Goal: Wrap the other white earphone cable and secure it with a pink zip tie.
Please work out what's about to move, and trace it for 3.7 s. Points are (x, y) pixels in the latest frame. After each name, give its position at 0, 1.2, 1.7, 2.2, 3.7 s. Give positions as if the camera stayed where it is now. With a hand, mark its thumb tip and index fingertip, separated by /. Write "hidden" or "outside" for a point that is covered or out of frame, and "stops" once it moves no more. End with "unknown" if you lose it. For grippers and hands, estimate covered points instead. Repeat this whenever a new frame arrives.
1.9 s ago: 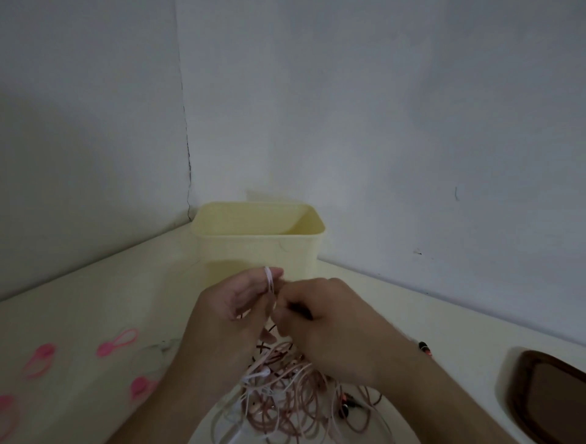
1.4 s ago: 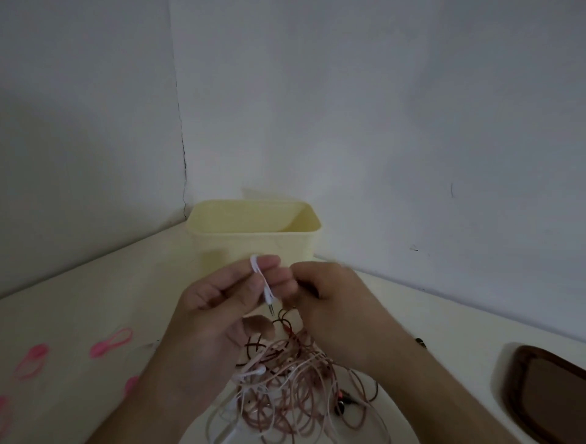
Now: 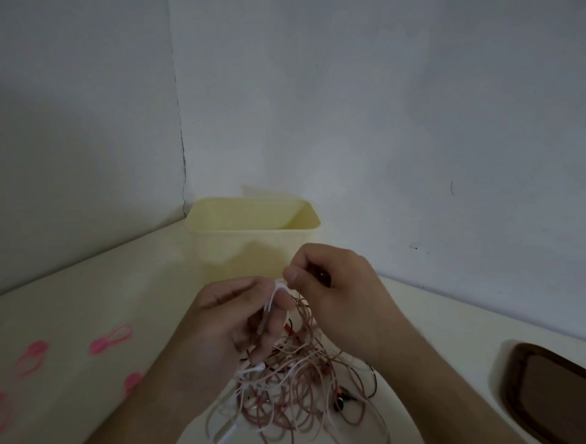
white earphones: (273, 297) (250, 256) (273, 299) (246, 259) (270, 281)
left hand: (274, 287)/(290, 307) (247, 275)/(270, 250) (269, 282)/(289, 306) (255, 283)/(261, 250) (277, 288)/(283, 297)
right hand: (292, 269)/(303, 292) (269, 296)/(281, 320) (290, 269)/(298, 289) (271, 305)/(280, 327) (284, 276)/(274, 283)

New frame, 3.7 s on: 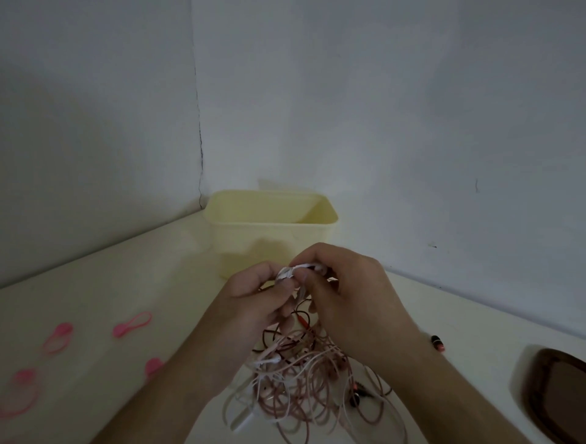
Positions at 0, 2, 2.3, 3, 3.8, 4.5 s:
white earphones: (289, 274) (305, 313) (307, 312) (311, 309) (305, 307) (297, 294)
pink zip tie: (154, 367) hidden (229, 272) (310, 276) (300, 271) (317, 238)
left hand: (296, 281)/(302, 290) (298, 291)/(299, 296) (289, 286)/(291, 296) (294, 286)/(307, 288) (298, 280)/(306, 283) (280, 273)/(287, 263)

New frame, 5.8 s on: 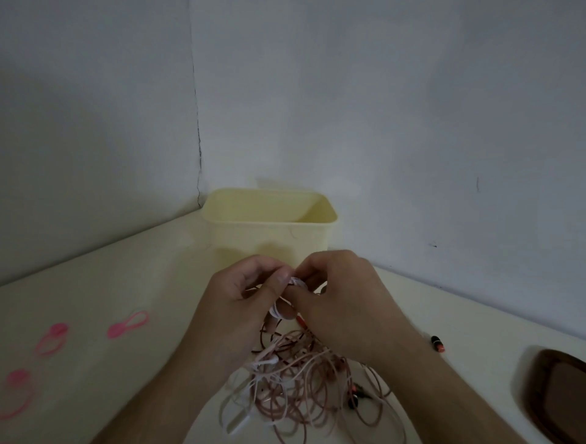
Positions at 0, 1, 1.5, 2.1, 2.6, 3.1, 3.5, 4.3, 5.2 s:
white earphones: (287, 293) (293, 285) (298, 291) (303, 285) (306, 287) (300, 285) (299, 288) (294, 279) (286, 298)
pink zip tie: (295, 286) (294, 272) (298, 275) (299, 262) (301, 265) (296, 262) (296, 271) (287, 273) (286, 275)
left hand: (282, 276)/(292, 280) (285, 286)/(296, 276) (282, 282)/(298, 270) (292, 283)/(301, 262) (289, 279)/(303, 263) (283, 277)/(297, 261) (282, 276)/(297, 259) (278, 275)/(293, 262) (285, 272)/(295, 262)
right hand: (287, 281)/(293, 292) (304, 287)/(290, 275) (313, 274)/(301, 284) (308, 267)/(314, 270) (306, 276)/(306, 277) (301, 274)/(304, 278) (315, 284)/(292, 290) (292, 287)/(287, 268) (293, 279)/(284, 280)

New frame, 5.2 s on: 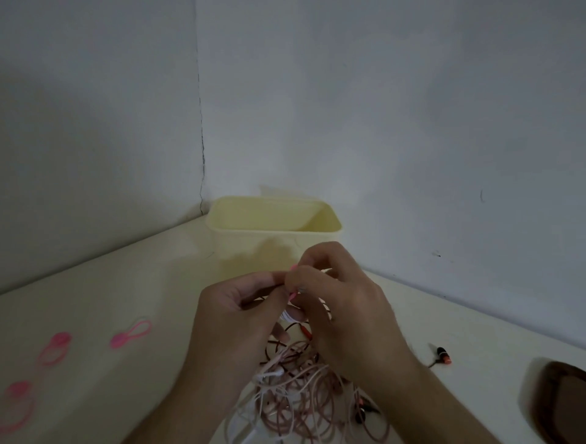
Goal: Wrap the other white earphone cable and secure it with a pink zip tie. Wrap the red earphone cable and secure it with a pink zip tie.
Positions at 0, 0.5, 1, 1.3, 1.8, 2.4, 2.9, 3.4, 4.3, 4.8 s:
white earphones: (293, 309) (288, 315) (288, 318) (290, 308) (297, 297) (311, 287) (305, 256) (253, 232) hidden hidden
pink zip tie: (293, 286) (294, 278) (292, 288) (293, 282) (304, 271) (323, 276) (320, 261) (266, 236) hidden hidden
tangle of pink earphone cables: (303, 397) (303, 397) (303, 397) (303, 397) (303, 397) (303, 397) (303, 397) (303, 397) (322, 403) (328, 371)
left hand: (292, 283)/(303, 273) (293, 294)/(299, 282) (292, 303)/(297, 293) (286, 287)/(292, 275) (294, 289)/(301, 269) (284, 273)/(277, 234) (247, 269)/(235, 209) (251, 288)/(253, 265) (293, 321)/(307, 305) (299, 339)/(313, 334)
right hand: (300, 290)/(291, 291) (296, 292)/(293, 291) (306, 298)/(296, 301) (299, 282)/(300, 286) (305, 274)/(310, 272) (332, 268)/(319, 265) (335, 258)/(318, 257) (274, 231)/(261, 226) (380, 295)/(366, 306) (357, 280)/(354, 289)

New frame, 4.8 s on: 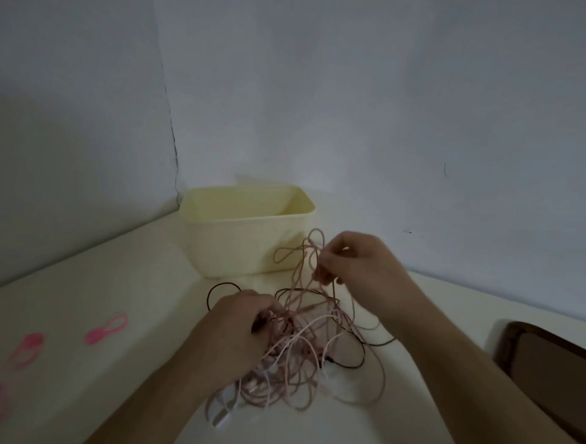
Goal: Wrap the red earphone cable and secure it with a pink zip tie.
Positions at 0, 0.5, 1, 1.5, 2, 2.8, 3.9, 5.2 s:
tangle of pink earphone cables: (293, 343) (287, 319) (266, 326) (270, 326) (267, 335) (329, 284) (315, 306) (291, 379)
left hand: (275, 320)/(288, 314) (277, 301)/(279, 258) (266, 274)/(272, 268) (273, 274)/(270, 270) (264, 287)/(274, 259) (279, 292)/(273, 305) (269, 309)/(253, 298) (281, 320)/(281, 288)
right hand: (326, 258)/(324, 268) (315, 248)/(319, 243) (295, 266)/(294, 261) (356, 208)/(352, 191) (344, 225)/(339, 206) (386, 199)/(373, 197) (342, 210)/(338, 236) (234, 342)/(254, 340)

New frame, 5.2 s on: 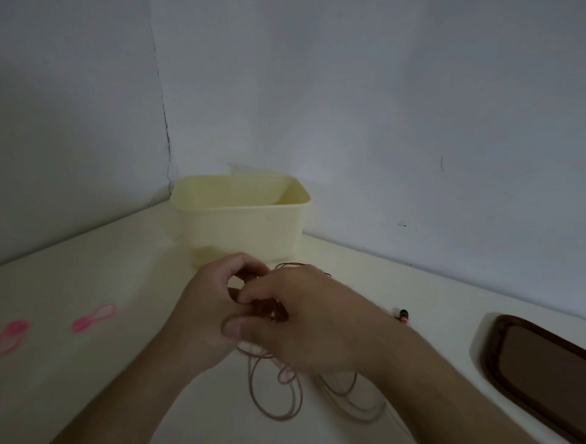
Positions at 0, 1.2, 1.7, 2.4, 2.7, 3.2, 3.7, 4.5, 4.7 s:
tangle of pink earphone cables: (284, 369) (299, 351) (298, 349) (294, 355) stops
red earphones: (295, 266) (295, 281) (286, 285) (290, 258) (294, 256) (275, 247) (290, 215) (266, 256) (290, 222)
left hand: (274, 310)/(275, 278) (266, 290)/(283, 296) (260, 289)/(272, 293) (279, 270)/(298, 266) (300, 289)/(309, 271) (239, 240)/(229, 270) (221, 241)/(224, 267) (257, 248)/(242, 291) (250, 251)/(238, 289)
right hand: (225, 331)/(246, 329) (337, 271)/(337, 280) (335, 276)/(331, 282) (309, 193)/(290, 199) (304, 180)/(290, 192) (317, 208)/(304, 211) (409, 175)/(392, 169) (269, 250)/(277, 280) (333, 193)/(337, 218)

